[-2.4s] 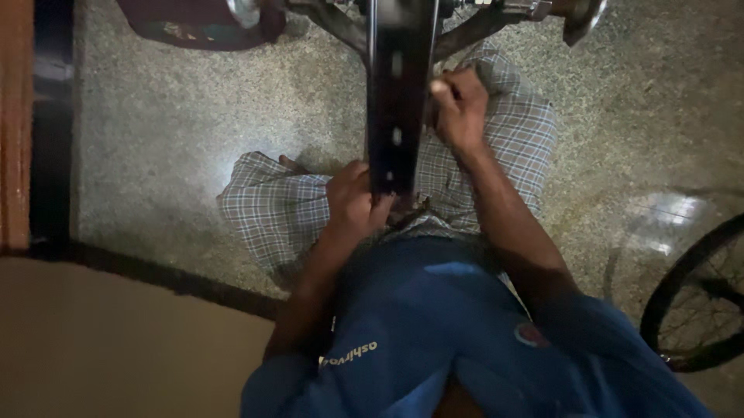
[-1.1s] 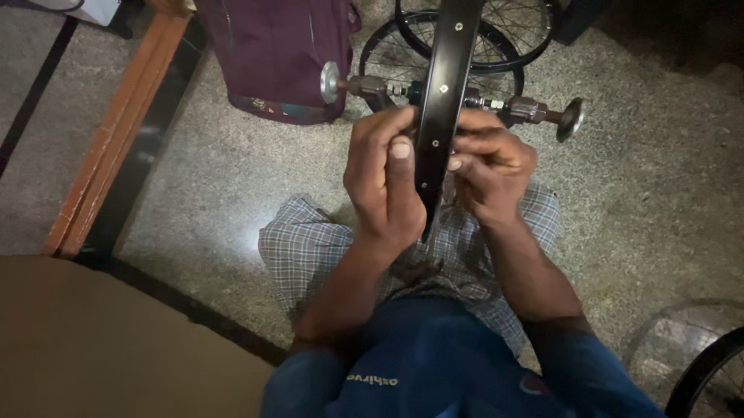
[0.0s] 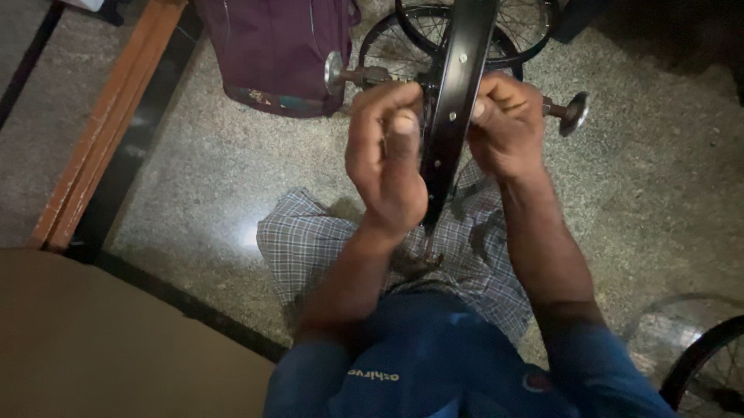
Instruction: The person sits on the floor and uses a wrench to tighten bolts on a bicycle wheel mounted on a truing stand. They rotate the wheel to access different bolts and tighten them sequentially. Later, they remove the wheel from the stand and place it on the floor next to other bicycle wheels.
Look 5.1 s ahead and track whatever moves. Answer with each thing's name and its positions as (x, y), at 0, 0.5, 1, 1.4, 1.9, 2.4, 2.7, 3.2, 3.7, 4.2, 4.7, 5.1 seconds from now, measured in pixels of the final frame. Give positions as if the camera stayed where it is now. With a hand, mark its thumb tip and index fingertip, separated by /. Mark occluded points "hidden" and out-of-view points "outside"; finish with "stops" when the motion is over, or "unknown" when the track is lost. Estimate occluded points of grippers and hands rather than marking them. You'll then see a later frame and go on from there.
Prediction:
black spoked bicycle wheel: (453, 84) (451, 93) (444, 91) (434, 90) (426, 92) (431, 93) (429, 101) (437, 105) (468, 94) (473, 97) (447, 123) (447, 123)
small ring-shaped metal spoke wrench: hidden hidden hidden hidden hidden hidden (472, 133) (506, 130) (533, 127) (520, 154) (516, 156) (527, 149)
left hand: (398, 126)/(412, 98) (428, 187)/(418, 156) (418, 155)/(411, 126) (421, 154)/(414, 126) (419, 155)/(408, 129) (426, 160)/(418, 132) (429, 163)/(420, 135) (436, 156)/(425, 129) outside (425, 165)/(442, 172) (383, 180)/(387, 186) (395, 190)/(394, 185)
right hand: (470, 106)/(458, 111) (453, 147)/(452, 139) (461, 136)/(453, 117) (467, 136)/(453, 110) (441, 102)/(425, 117) (467, 146)/(460, 130) (462, 152)/(462, 133) (485, 95)/(460, 97) (542, 139)/(528, 135) (548, 148)/(531, 154) (533, 156)/(521, 158) (546, 146)/(532, 150)

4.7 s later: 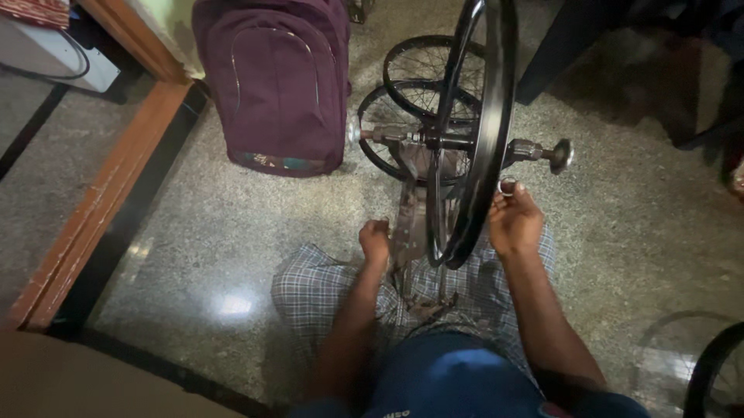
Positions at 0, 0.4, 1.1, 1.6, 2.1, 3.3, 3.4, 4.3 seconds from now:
black spoked bicycle wheel: (468, 137) (468, 137) (468, 137) (468, 137) (468, 137) (449, 152) (450, 156) (481, 153)
small ring-shaped metal spoke wrench: (507, 187) (515, 180) (485, 206) (575, 136) (531, 130) (544, 161) (551, 180) hidden
left hand: (385, 220)/(389, 225) (398, 227)/(396, 223) (398, 254)/(400, 241) (438, 258)/(423, 239) (436, 250)/(421, 241) (417, 183)/(409, 170) (392, 173)/(373, 158) (382, 132)/(384, 128)
right hand: (521, 186)/(511, 188) (532, 176)/(520, 180) (487, 203)/(484, 204) (556, 129)/(538, 131) (517, 138)/(513, 147) (521, 150)/(525, 148) (521, 178)/(523, 169) (469, 193)/(478, 202)

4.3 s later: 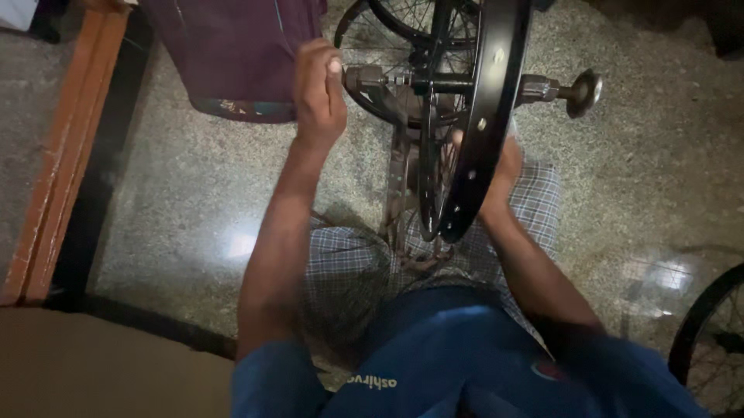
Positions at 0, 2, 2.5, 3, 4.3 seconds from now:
black spoked bicycle wheel: (468, 86) (424, 71) (428, 75) (445, 82) (509, 158)
small ring-shaped metal spoke wrench: hidden (516, 158) (596, 8) (479, 123) hidden
left hand: (338, 62)/(342, 55) (403, 98)/(407, 106) (408, 99)/(408, 112) (363, 99)/(348, 84) (283, 49)/(303, 48)
right hand: (455, 136)/(467, 146) (483, 147)/(493, 130) (556, 32)/(565, 11) (457, 127)/(457, 109) (515, 176)/(494, 182)

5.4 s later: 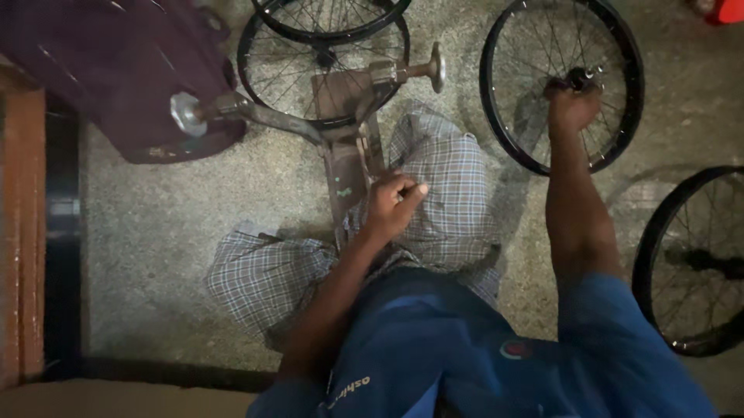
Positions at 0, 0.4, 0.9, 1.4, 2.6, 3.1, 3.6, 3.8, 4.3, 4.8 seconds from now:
black spoked bicycle wheel: (564, 81) (555, 88) (533, 84) (559, 100) (484, 100) stops
black spoked bicycle wheel: (709, 261) (709, 261) (685, 231) (710, 264) (323, 114) (298, 159) (334, 178) (337, 166) (316, 105) (315, 109)
small ring-shaped metal spoke wrench: hidden (622, 131) (730, 251) (710, 289) hidden (373, 136) (372, 100) (372, 87) (370, 53) (363, 57)
left hand: (424, 186)/(414, 194) (508, 175)/(500, 138) (569, 206)/(573, 171) (556, 209)/(553, 188) (226, 146)/(225, 132) (334, 170)/(265, 120) (353, 211)/(305, 151) (346, 212)/(304, 148) (258, 81)/(254, 69) (261, 83)/(254, 74)
right hand: (557, 85)/(581, 79) (582, 135)/(612, 127) (702, 226)/(732, 242) (686, 267)/(704, 279) (352, 126)/(351, 115) (350, 160)/(361, 151) (374, 189)/(369, 160) (375, 160)/(372, 147) (358, 81)/(362, 82) (354, 82)/(356, 82)

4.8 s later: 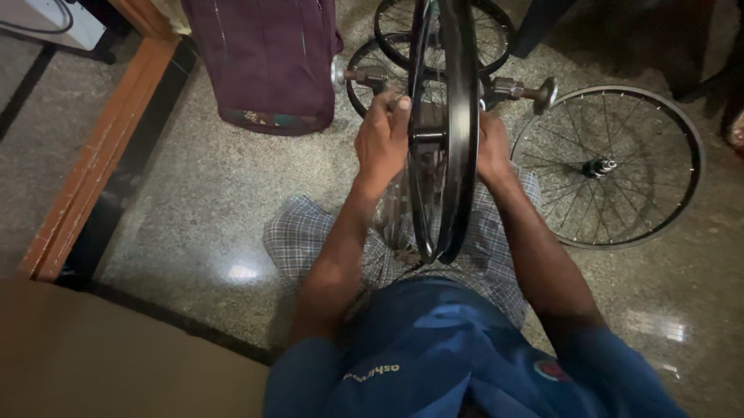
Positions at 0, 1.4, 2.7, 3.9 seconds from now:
black spoked bicycle wheel: (442, 135) (608, 296) (667, 139) (621, 127)
black spoked bicycle wheel: (412, 84) (412, 84) (412, 84) (443, 82)
black spoked bicycle wheel: (444, 28) (444, 28) (444, 28) (484, 16)
small ring-shaped metal spoke wrench: (481, 104) (626, 239) (741, 102) (500, 36)
left hand: (405, 101)/(392, 92) (567, 281)/(567, 249) (456, 196)/(452, 190) (428, 95)/(413, 92)
right hand: (467, 123)/(465, 123) (604, 247)/(592, 249) (727, 90)/(718, 116) (478, 52)/(497, 43)

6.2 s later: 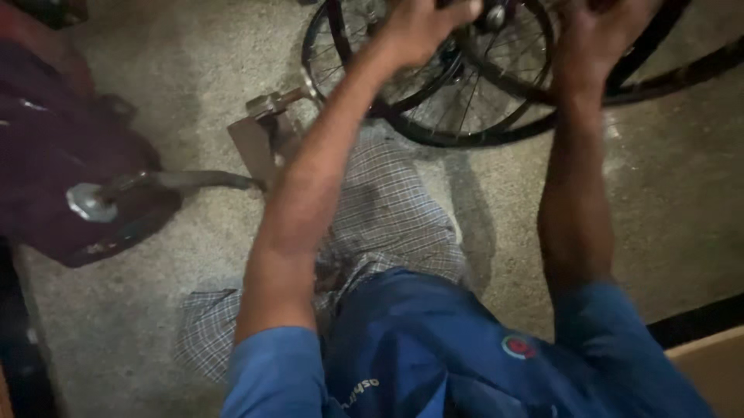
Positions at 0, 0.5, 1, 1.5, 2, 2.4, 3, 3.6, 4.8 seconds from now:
black spoked bicycle wheel: (488, 29) (458, 48) (452, 32) stops
black spoked bicycle wheel: hidden (555, 4) (541, 7) (521, 3) outside outside outside outside hidden
metal wheel truing stand: (279, 180) (279, 180) (279, 180) (303, 158) (294, 165) (286, 163) (237, 69) (212, 55) hidden
small ring-shaped metal spoke wrench: hidden (535, 38) (528, 25) (504, 10) (419, 114) (334, 200) (309, 139) (243, 159) hidden
left hand: (472, 9)/(447, 23) (447, 56)/(428, 44) (423, 118)/(412, 102) (371, 248)/(362, 236) (363, 258)/(347, 247) (364, 254)/(349, 244) (306, 182)/(293, 164) (261, 197)/(252, 190) (279, 192)/(279, 193)

